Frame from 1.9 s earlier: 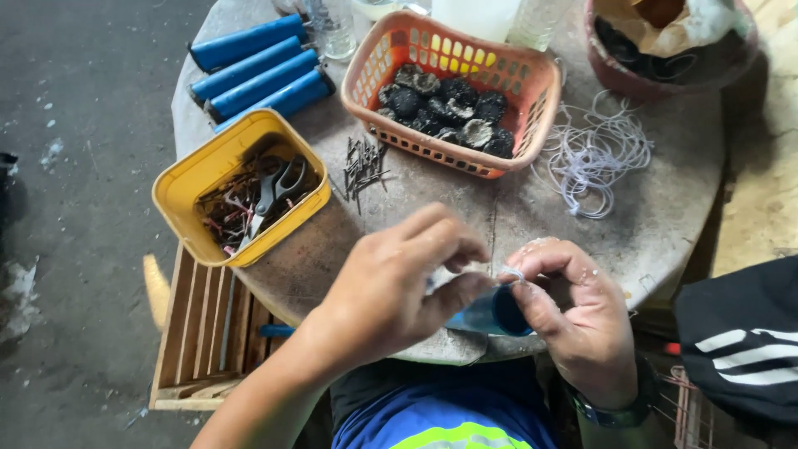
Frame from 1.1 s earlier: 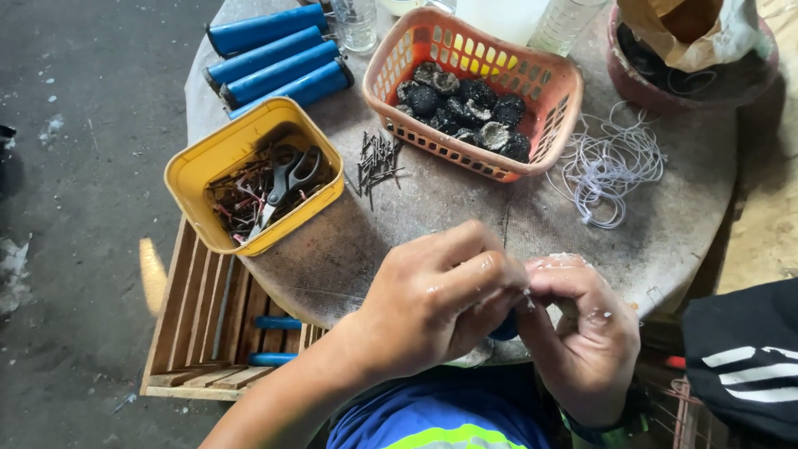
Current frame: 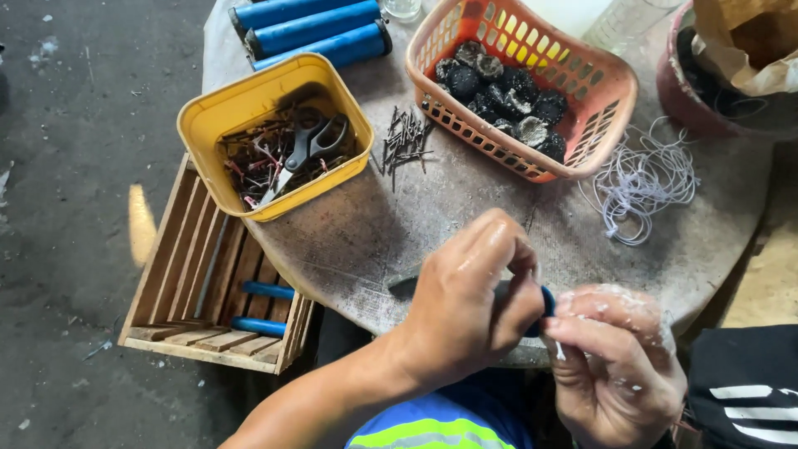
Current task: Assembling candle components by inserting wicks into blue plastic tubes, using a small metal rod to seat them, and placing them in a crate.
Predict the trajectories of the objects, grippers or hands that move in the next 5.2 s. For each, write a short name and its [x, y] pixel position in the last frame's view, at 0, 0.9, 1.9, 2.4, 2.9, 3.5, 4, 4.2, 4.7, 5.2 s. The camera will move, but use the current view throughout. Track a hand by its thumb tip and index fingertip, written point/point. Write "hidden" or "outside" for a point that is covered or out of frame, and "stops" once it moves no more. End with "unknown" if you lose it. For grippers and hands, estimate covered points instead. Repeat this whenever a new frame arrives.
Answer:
blue plastic tube: [534, 303] [532, 303] [562, 334] [548, 325] [543, 322] [546, 324] [540, 318] [542, 316] [571, 312] [581, 310]
short white wick string: [556, 339] [575, 304] [642, 341] [626, 335] [621, 329] [630, 336] [624, 325] [627, 319] [625, 307] [662, 309]
small metal rod: hidden hidden hidden hidden [344, 194] [372, 210] [378, 208] [389, 216] [581, 314] [616, 319]
round black end cap: hidden hidden [530, 303] [521, 292] [516, 290] [513, 288] [507, 290] [508, 289] hidden hidden
left hand: [525, 271]/[514, 278] [582, 292]/[573, 282] [416, 141]/[416, 140] [266, 117]/[275, 127] [321, 170]/[322, 174] [364, 226]/[351, 230] [358, 225]/[356, 229] [362, 222]/[364, 228] [548, 359]/[556, 340] [576, 345]/[579, 336]
right hand: [557, 331]/[552, 327] [567, 335]/[563, 311] [620, 329]/[615, 323] [601, 321]/[603, 317] [594, 316]/[595, 308] [603, 321]/[603, 315] [597, 310]/[599, 307] [601, 310]/[597, 300] [631, 301]/[617, 298] [640, 296]/[629, 294]

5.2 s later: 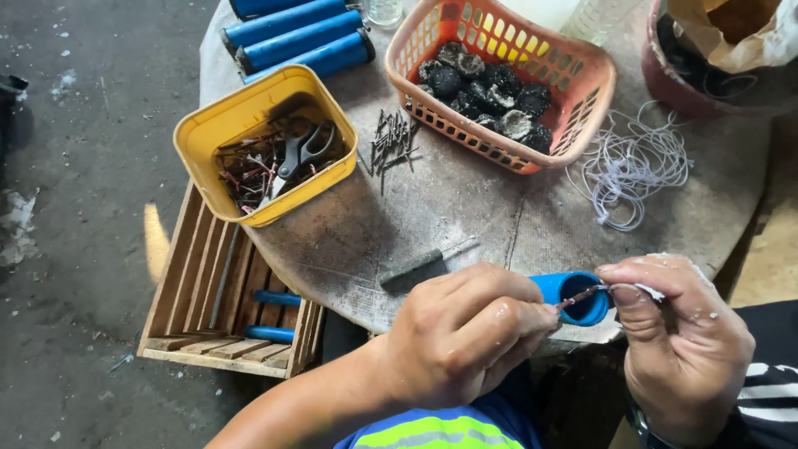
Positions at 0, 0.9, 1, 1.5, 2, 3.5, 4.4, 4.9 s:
blue plastic tube: [564, 297] [555, 297] [566, 290] [557, 293] [557, 312] [525, 269] [524, 294] [510, 310]
short white wick string: [642, 291] [602, 309] [568, 295] [560, 294] [597, 316] hidden hidden hidden
small metal rod: [577, 297] [558, 295] [556, 285] [552, 284] [557, 299] hidden hidden hidden
round black end cap: hidden hidden hidden hidden hidden [483, 277] [539, 280] [512, 304]
left hand: [539, 324]/[544, 316] [548, 299]/[524, 296] [543, 293]/[518, 290] [519, 286]/[511, 289] [545, 299]/[518, 311] [520, 322]/[496, 244] [506, 288]/[519, 246] [476, 273]/[491, 262]
right hand: [620, 279]/[609, 278] [580, 295]/[574, 283] [587, 320]/[593, 260] [538, 316]/[554, 265] [585, 311]/[575, 301] [575, 257]/[537, 233] [527, 327]/[558, 256] [508, 348]/[507, 272]

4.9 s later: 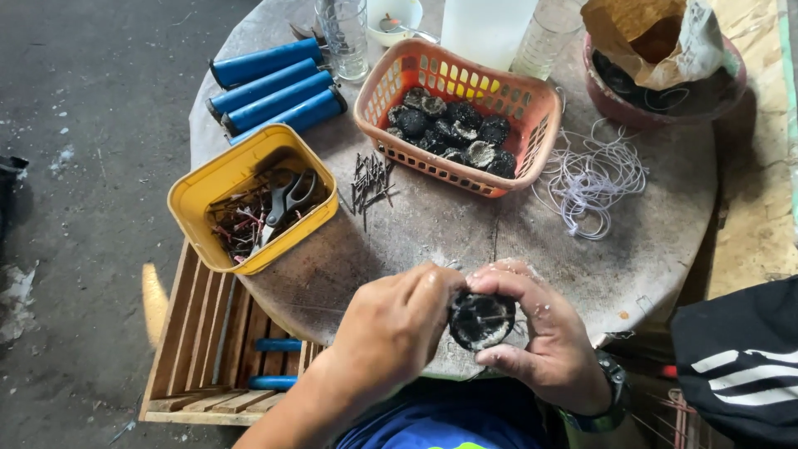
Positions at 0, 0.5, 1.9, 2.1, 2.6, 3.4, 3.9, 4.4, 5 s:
blue plastic tube: [480, 324] [477, 305] [475, 302] [473, 297] [476, 282] [481, 286] [466, 284] [442, 279] [431, 296]
round black end cap: [481, 318] [479, 292] [490, 277] [486, 273] [481, 271] [482, 278] [465, 276] [419, 275] [401, 305]
left hand: [446, 293]/[458, 282] [448, 290]/[452, 270] [452, 284]/[449, 273] [457, 283]/[451, 256] [448, 277]/[447, 256] [445, 289]/[446, 269] [433, 286]/[423, 291] [439, 307]/[419, 246] [419, 342]/[403, 277]
right hand: [481, 360]/[475, 289] [477, 324]/[488, 252] [489, 308]/[500, 242] [491, 303]/[487, 246] [479, 301]/[470, 244] [478, 312]/[483, 254] [460, 310]/[468, 251] [428, 309]/[440, 253] [416, 324]/[426, 276]

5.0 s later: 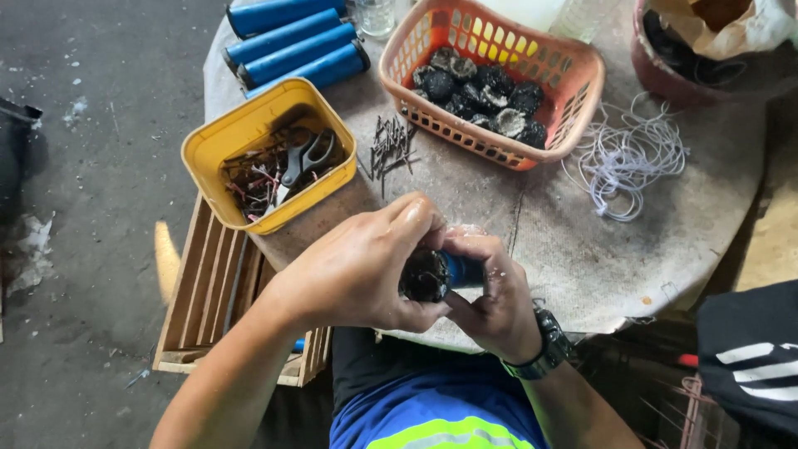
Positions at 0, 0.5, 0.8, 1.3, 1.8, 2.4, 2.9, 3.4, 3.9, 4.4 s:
blue plastic tube: [456, 268] [470, 266] [474, 264] [478, 261] [527, 244] [544, 241] [551, 245] [554, 253] [552, 255] [591, 245]
short white wick string: hidden hidden hidden hidden hidden [473, 288] [511, 270] [540, 273] [543, 270] [450, 160]
small metal rod: hidden hidden hidden hidden [480, 326] [473, 288] [514, 275] [545, 277] [548, 272] [485, 274]
round black end cap: [424, 276] [436, 270] [441, 265] [456, 251] [594, 172] [615, 189] [592, 196] [547, 205] [536, 208] [692, 213]
left hand: [442, 315]/[429, 246] [457, 310]/[442, 240] [461, 300]/[451, 226] [481, 293]/[469, 216] [471, 300]/[473, 249] [492, 321]/[467, 250] [495, 308]/[495, 248] [534, 333]/[510, 264] [532, 324]/[509, 257] [437, 286]/[441, 258]
right hand: [438, 296]/[452, 247] [448, 293]/[464, 240] [455, 294]/[469, 239] [469, 294]/[482, 229] [605, 200]/[560, 173] [647, 199]/[593, 174] [615, 196]/[573, 190] [572, 208]/[518, 201] [559, 207]/[521, 213] [687, 232]/[686, 203]

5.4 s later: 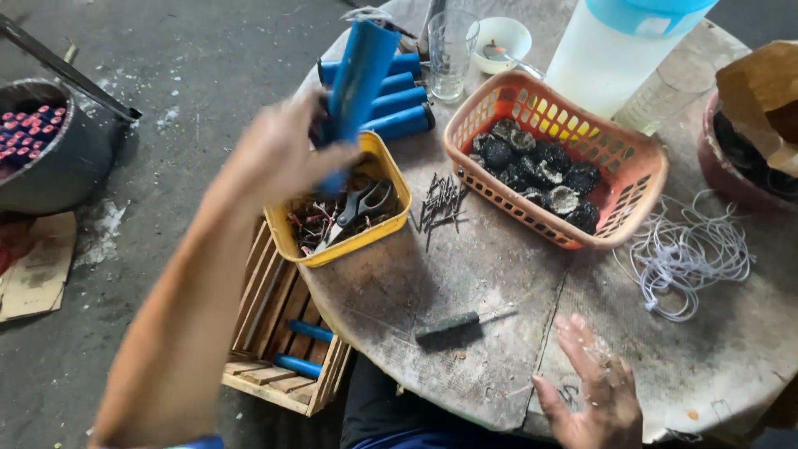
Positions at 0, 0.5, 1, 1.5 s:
blue plastic tube: [354, 97] [386, 93] [373, 106] [373, 106]
left hand: [357, 154]/[339, 110] [369, 115]/[370, 83] [360, 61]/[360, 54] [307, 196]/[297, 175]
right hand: [535, 374]/[567, 339] [544, 370]/[554, 342] stops

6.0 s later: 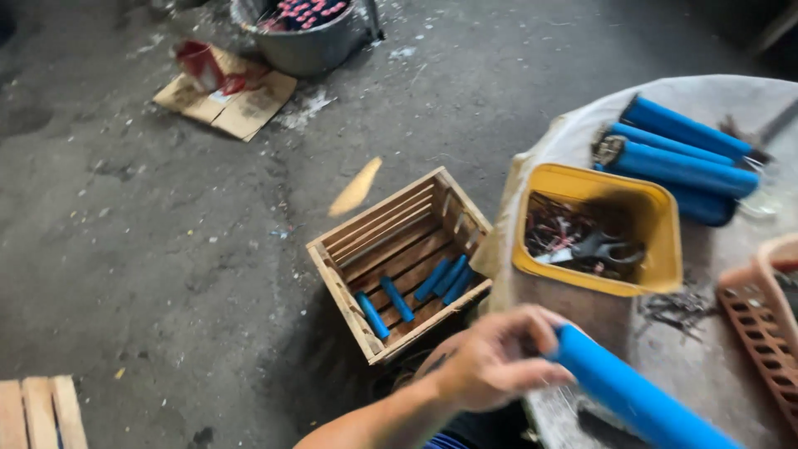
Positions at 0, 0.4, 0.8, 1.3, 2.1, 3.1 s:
blue plastic tube: [636, 399] outside outside outside outside outside
left hand: [556, 374]/[540, 354] [643, 421]/[649, 395] [633, 411]/[635, 401] outside [672, 388]/[678, 372] outside

